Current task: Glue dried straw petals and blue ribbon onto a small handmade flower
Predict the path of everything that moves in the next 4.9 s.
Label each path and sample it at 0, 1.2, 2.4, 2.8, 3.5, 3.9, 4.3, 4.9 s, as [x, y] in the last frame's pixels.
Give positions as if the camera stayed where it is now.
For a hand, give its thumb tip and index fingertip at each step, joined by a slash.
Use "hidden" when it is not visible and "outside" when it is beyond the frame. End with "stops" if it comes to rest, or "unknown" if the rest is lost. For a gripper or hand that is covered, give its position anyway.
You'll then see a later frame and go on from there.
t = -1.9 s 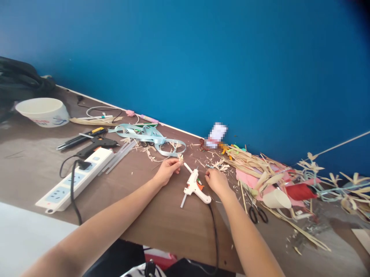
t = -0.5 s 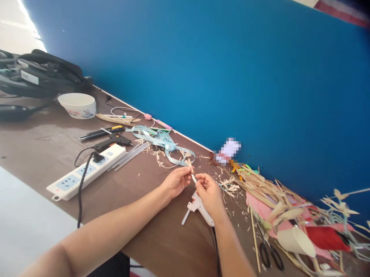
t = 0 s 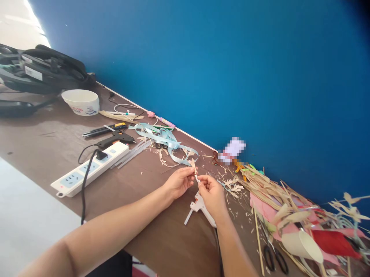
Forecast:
small straw flower: [193, 165] [195, 167] [200, 178] [203, 182] [206, 191] [205, 193] [205, 195] [206, 196]
left hand: [196, 169]/[197, 169] [198, 172]/[199, 174] [202, 180]/[202, 185] [202, 181]/[204, 183] [202, 187]/[206, 190] [203, 190]/[205, 194] [204, 191]/[205, 195] [206, 194]/[205, 199]
right hand: [199, 183]/[197, 179] [199, 182]/[199, 181] [200, 182]/[198, 185] [210, 181]/[209, 178] [208, 185]/[206, 190] [207, 187]/[208, 192] [208, 187]/[210, 190] [209, 189]/[212, 193]

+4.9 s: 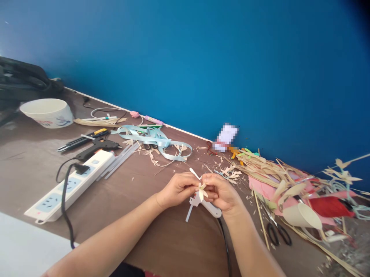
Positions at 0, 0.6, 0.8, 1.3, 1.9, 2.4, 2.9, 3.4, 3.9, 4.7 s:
small straw flower: [202, 191] [201, 189] [201, 185] [206, 194] [200, 181] [196, 178] stops
left hand: [201, 189]/[201, 193] [201, 188]/[200, 194] [201, 188]/[200, 193] [203, 196]/[203, 202] [195, 180]/[198, 182] [196, 178]/[196, 185] [196, 178]/[195, 185] [194, 176]/[194, 182] [193, 179]/[196, 176] [194, 182]/[197, 177]
right hand: [204, 182]/[208, 186] [204, 180]/[209, 184] [211, 174]/[214, 179] [199, 184]/[207, 191] [203, 177]/[204, 190] [198, 180]/[200, 187] [198, 185]/[199, 189] [201, 185]/[201, 191] [195, 178]/[188, 186] [192, 182]/[183, 187]

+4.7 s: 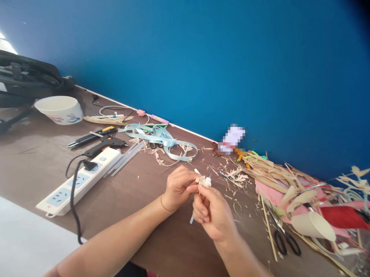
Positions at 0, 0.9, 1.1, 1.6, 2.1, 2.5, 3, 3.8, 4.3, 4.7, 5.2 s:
small straw flower: [202, 181] [199, 178] [198, 175] [192, 164] [198, 169] [200, 176] [196, 176] [193, 167] [199, 179] [201, 180] [193, 166]
left hand: [200, 184]/[203, 179] [197, 179]/[202, 177] [196, 174]/[197, 178] [195, 172]/[196, 173] [200, 176]/[204, 179] [200, 181]/[206, 182] [200, 183]/[204, 178] [197, 173]/[198, 173] [201, 180]/[203, 180] [201, 180]/[204, 182] [197, 170]/[196, 175]
right hand: [199, 185]/[189, 188] [195, 187]/[186, 192] [189, 195]/[180, 203] [204, 178]/[202, 177] [199, 178]/[197, 185] [199, 183]/[194, 182] [198, 185]/[193, 181] [205, 183]/[202, 181] [206, 183]/[202, 182] [204, 185]/[200, 184] [205, 180]/[203, 172]

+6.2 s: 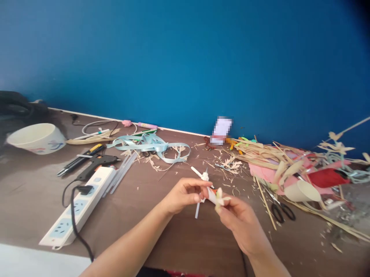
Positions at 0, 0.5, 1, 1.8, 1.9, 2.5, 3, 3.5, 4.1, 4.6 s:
small straw flower: [220, 200] [260, 206] [263, 208] [279, 229] [287, 235] [283, 232] [248, 201] [240, 197] [275, 228] [264, 218]
small straw flower sprig: [230, 164] [230, 164] [230, 164] [230, 164] [230, 164] [238, 153] [212, 153] [210, 153] [209, 133] [182, 135]
left hand: [203, 197]/[210, 187] [207, 184]/[209, 185] [168, 170]/[170, 167] [216, 162]/[212, 165] [220, 163]/[216, 166] [222, 157]/[219, 160] [210, 164]/[210, 169] [207, 166]/[207, 172] [206, 143]/[208, 145] [167, 132]/[168, 126]
right hand: [217, 207]/[218, 211] [255, 216]/[253, 222] [259, 217]/[258, 220] [276, 240]/[274, 241] [284, 246]/[281, 246] [281, 243]/[276, 244] [246, 210]/[244, 215] [239, 206]/[238, 210] [272, 239]/[269, 242] [261, 229]/[258, 230]

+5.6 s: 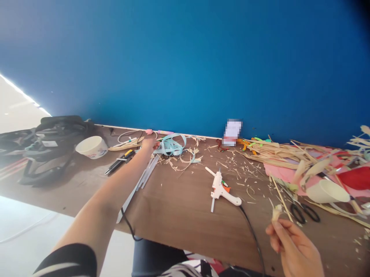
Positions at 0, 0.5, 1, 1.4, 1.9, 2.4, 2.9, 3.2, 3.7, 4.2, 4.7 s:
small straw flower: [276, 213] [277, 212] [276, 212] [259, 202] [207, 153] [186, 150] [188, 128] [207, 127] [229, 162] [227, 165] [223, 164]
straw flower sprig with blue ribbon tail: [193, 158] [194, 156] [193, 146] [189, 146] [187, 163] [171, 166] [174, 169] [166, 159] [195, 148] [215, 161] [204, 159]
tangled light blue ribbon: [169, 146] [163, 147] [163, 147] [163, 147] [163, 147] [162, 149] [167, 149] [168, 149] [164, 150] stops
left hand: [160, 133]/[158, 133] [191, 166]/[191, 162] [183, 154]/[185, 154] [186, 155]/[186, 152] [177, 173]/[182, 172] [160, 176]/[165, 175] [162, 177]/[166, 178] [167, 163]/[167, 164] [196, 162]/[193, 161] [220, 174]/[219, 175] [209, 168]/[209, 172]
right hand: [272, 223]/[272, 224] [274, 223]/[272, 224] [273, 221]/[271, 225] [257, 212]/[255, 215] [206, 157]/[206, 161] [185, 154]/[188, 157] [186, 130]/[188, 135] [204, 132]/[205, 135] [224, 168]/[222, 171] [226, 171]/[227, 175] [222, 169]/[223, 173]

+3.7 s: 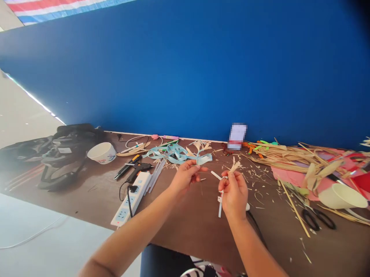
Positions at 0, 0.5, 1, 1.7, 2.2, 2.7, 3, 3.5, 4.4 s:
small straw flower: [235, 166] [234, 169] [230, 168] [209, 169] [212, 166] [213, 168] [213, 169] [216, 171] [211, 168]
straw flower sprig with blue ribbon tail: [201, 152] [222, 165] [211, 164] [206, 161] [205, 160] [207, 161] [208, 162] stops
left hand: [202, 166]/[200, 165] [227, 178]/[226, 179] [215, 173]/[216, 177] [209, 171]/[211, 173] [209, 172]/[208, 178] [210, 173]/[212, 176] [210, 174]/[213, 177] [211, 174]/[212, 181] [210, 174]/[213, 174]
right hand: [230, 172]/[228, 175] [232, 175]/[233, 179] [228, 173]/[230, 177] [207, 175]/[208, 178] [211, 173]/[211, 177] [212, 176]/[209, 177] [214, 177]/[211, 177] [215, 175]/[220, 170] [210, 176]/[213, 176]

